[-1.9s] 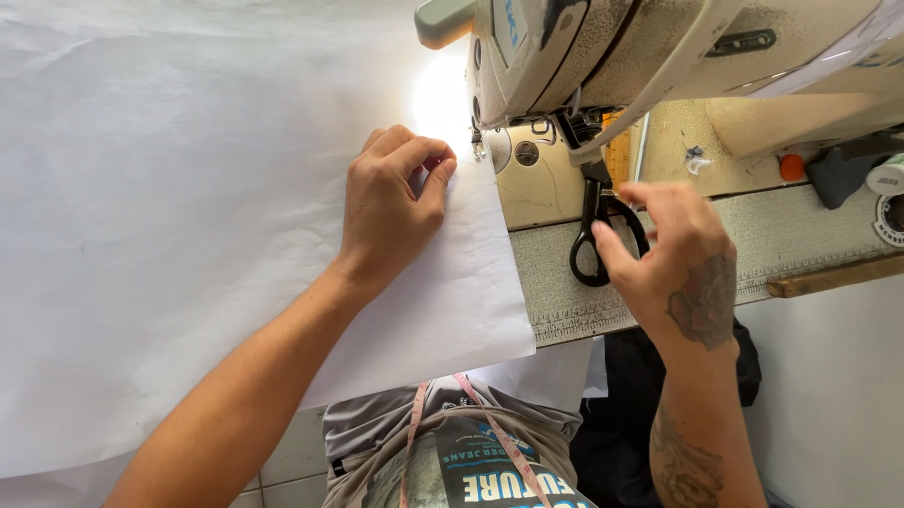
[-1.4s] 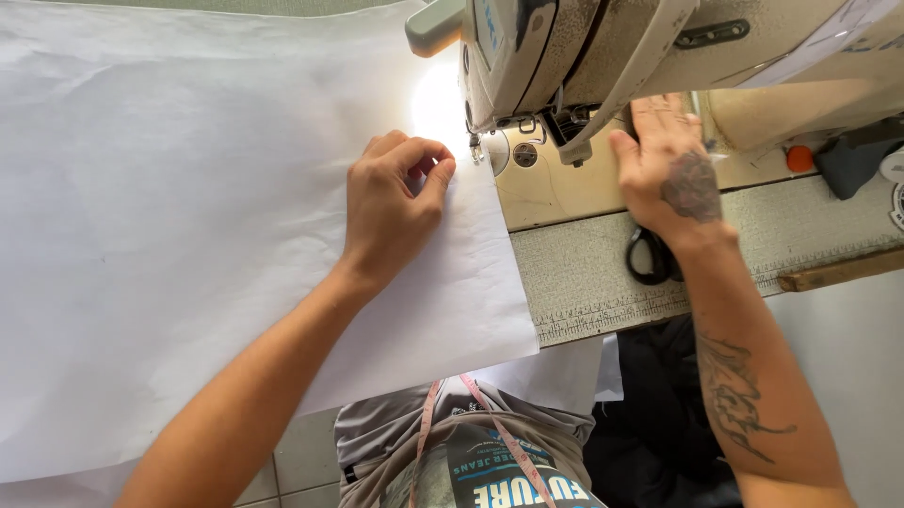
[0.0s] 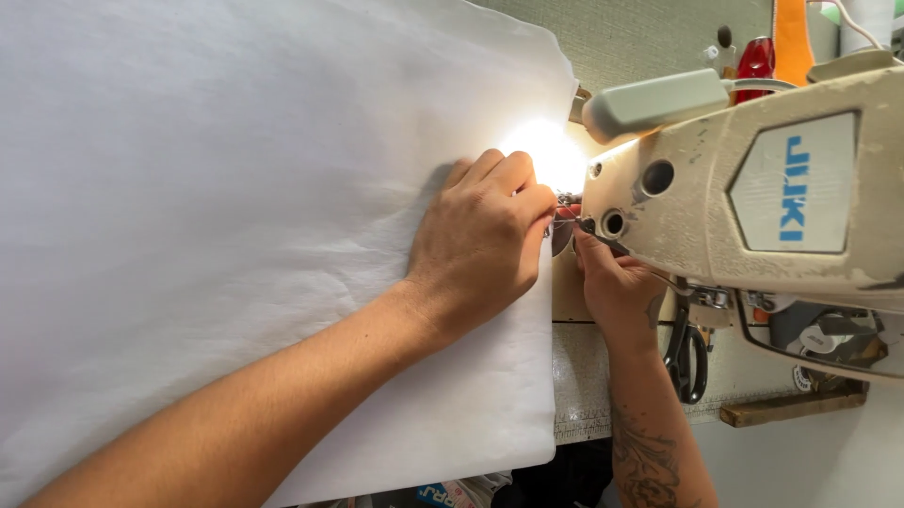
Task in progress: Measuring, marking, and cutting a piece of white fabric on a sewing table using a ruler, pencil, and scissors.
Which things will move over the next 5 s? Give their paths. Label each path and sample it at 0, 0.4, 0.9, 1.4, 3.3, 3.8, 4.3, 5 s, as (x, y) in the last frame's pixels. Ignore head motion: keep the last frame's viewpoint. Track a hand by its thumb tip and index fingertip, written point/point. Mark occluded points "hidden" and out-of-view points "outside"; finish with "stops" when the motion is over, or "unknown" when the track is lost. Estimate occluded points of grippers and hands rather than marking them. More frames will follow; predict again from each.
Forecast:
white fabric: (268, 233) (265, 237) (264, 237) (262, 236) (293, 226) (77, 267) (191, 204) (289, 226)
left hand: (543, 212)/(545, 219) (546, 211)/(545, 220) (543, 209)/(543, 216) (544, 211)/(544, 220) (590, 332)/(574, 342) (575, 359)/(541, 353) (571, 332)/(540, 333) (543, 261)/(543, 232)
right hand: (581, 246)/(581, 275) (586, 244)/(585, 269) (574, 219)/(578, 244) (568, 217)/(576, 217) unknown

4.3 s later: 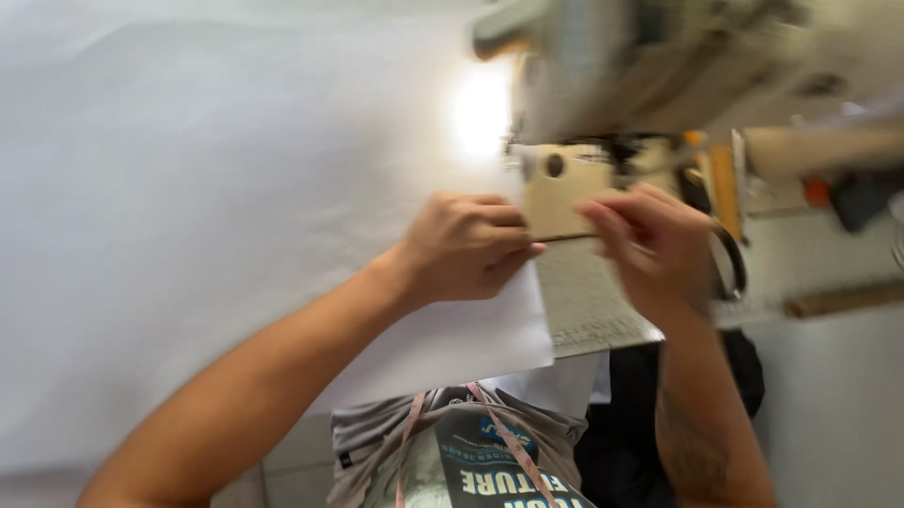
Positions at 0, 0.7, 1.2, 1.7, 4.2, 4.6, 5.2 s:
white fabric: (247, 205) (295, 202) (315, 195) (324, 190) (265, 106) (256, 92) (226, 89)
black tailor scissors: (695, 205) (695, 205) (695, 205) (695, 205) (695, 205) (695, 205) (718, 245)
left hand: (546, 248)/(528, 258) (519, 198)/(509, 173) (529, 205)/(514, 176) (529, 198)/(512, 171) (449, 89)/(457, 36) (442, 70)/(450, 17) (432, 64)/outside
right hand: (609, 214)/(605, 216) (553, 200)/(547, 204) (558, 189)/(560, 199) (570, 157)/(571, 159) unknown

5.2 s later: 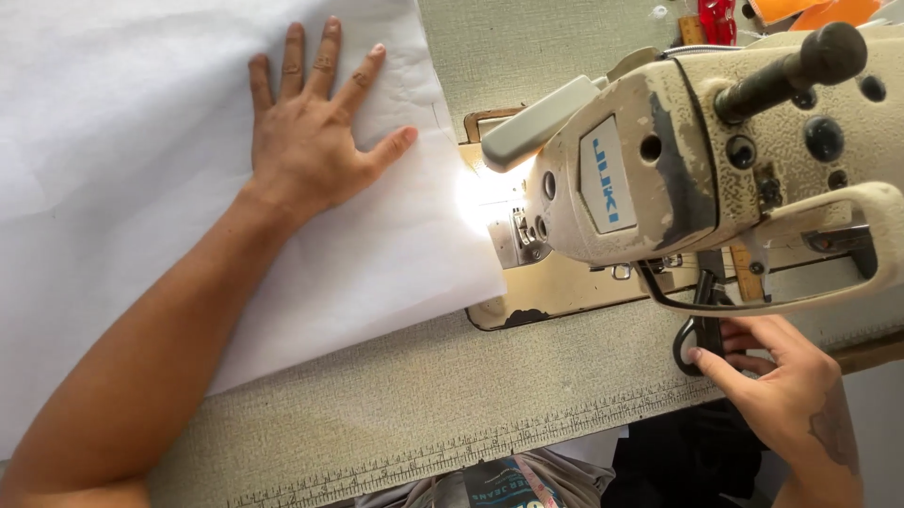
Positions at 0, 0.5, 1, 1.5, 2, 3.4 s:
white fabric: (191, 169) (145, 203) (129, 249) (129, 239) (136, 257) (165, 340)
black tailor scissors: (709, 289) (633, 398) (439, 342) (423, 296) (535, 408) (623, 456)
left hand: (414, 129)/(380, 45) (356, 162)/(320, 76) (335, 192)/(297, 103) (338, 194)/(299, 104) (343, 213)/(327, 178) (438, 369)/(365, 254)
right hand: (696, 352)/(716, 317) (673, 469)/(649, 458) (466, 425)/(474, 417) (419, 371)/(439, 365) (546, 496)/(548, 476) outside/(632, 498)

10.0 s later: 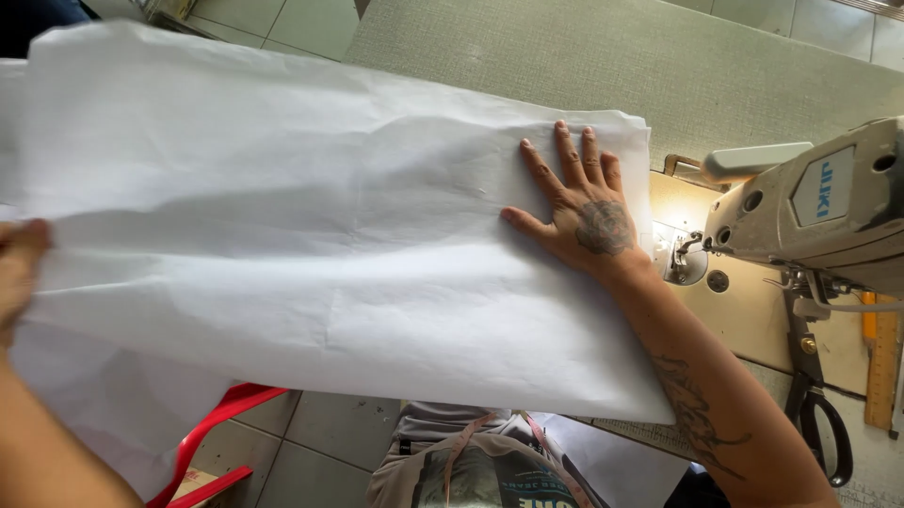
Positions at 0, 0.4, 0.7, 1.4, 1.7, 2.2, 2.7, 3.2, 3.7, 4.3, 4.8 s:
white fabric: (346, 240) (379, 244) (367, 233) (401, 212) (411, 202) (462, 199) (420, 191) (420, 191) (420, 191) (420, 191) (438, 190)
wooden ruler: (886, 360) (886, 360) (886, 360) (886, 360) (886, 360) (886, 360) (886, 360) (867, 355) stops
yellow pencil: (870, 317) (870, 317) (870, 317) (870, 317) (870, 317) (870, 317) (859, 307) (850, 316) (842, 333) (796, 457) (715, 395)
left hand: (45, 216)/(52, 245) (101, 245)/(87, 227) (358, 267)/(336, 207) (357, 244)/(335, 187) (495, 328)/(498, 258) (508, 329)/(511, 256) (515, 301)/(516, 234) (532, 322)/(524, 250) (530, 326)/(527, 265) (516, 330)/(525, 272) (516, 324)/(523, 278)
right hand: (508, 213)/(525, 142) (499, 212)/(524, 142) (506, 209)/(535, 138) (524, 341)/(542, 268) (538, 340)/(556, 268) (888, 352)/(888, 333) (854, 335)/(867, 341) (846, 350)/(865, 354) (845, 360)/(871, 372) (685, 469)/(705, 456) (648, 393)/(654, 403)

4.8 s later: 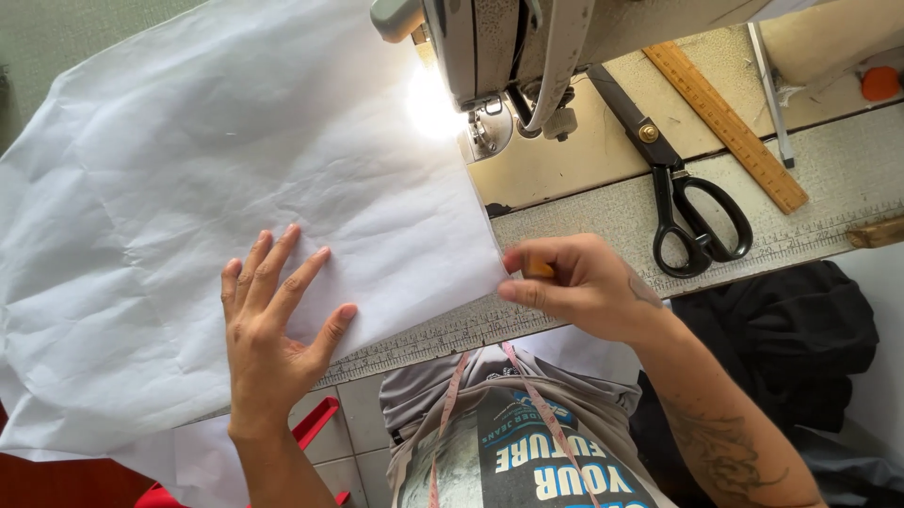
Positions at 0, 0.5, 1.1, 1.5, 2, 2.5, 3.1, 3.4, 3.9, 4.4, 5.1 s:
white fabric: (240, 205) (242, 205) (212, 219) (187, 237) (166, 257) (166, 257) (166, 257) (165, 251) (162, 265) stops
wooden ruler: (720, 120) (720, 120) (720, 120) (720, 120) (720, 120) (678, 109) (588, 299) (331, 242) (365, 255) (349, 257) (331, 262)
yellow pencil: (538, 268) (501, 262) (458, 276) (521, 235) (506, 217) (506, 217) (506, 217) (506, 217) (506, 217) (506, 217) (530, 279)
left hand: (351, 305)/(328, 256) (342, 297)/(323, 253) (435, 286)/(412, 212) (419, 295)/(379, 217) (419, 299)/(358, 215) (418, 299)/(354, 215) (427, 309)/(348, 228) (402, 291)/(342, 210) (425, 295)/(387, 211) (425, 285)/(380, 199) (427, 286)/(371, 197)
right hand: (504, 292)/(519, 295) (488, 286)/(517, 300) (472, 286)/(470, 286) (545, 248)/(552, 236) (659, 173)/(660, 160) (723, 154)/(748, 138) (690, 387)/(678, 353) (428, 317)/(419, 277) (459, 321)/(444, 285) (449, 330)/(434, 282) (528, 261)/(535, 269)

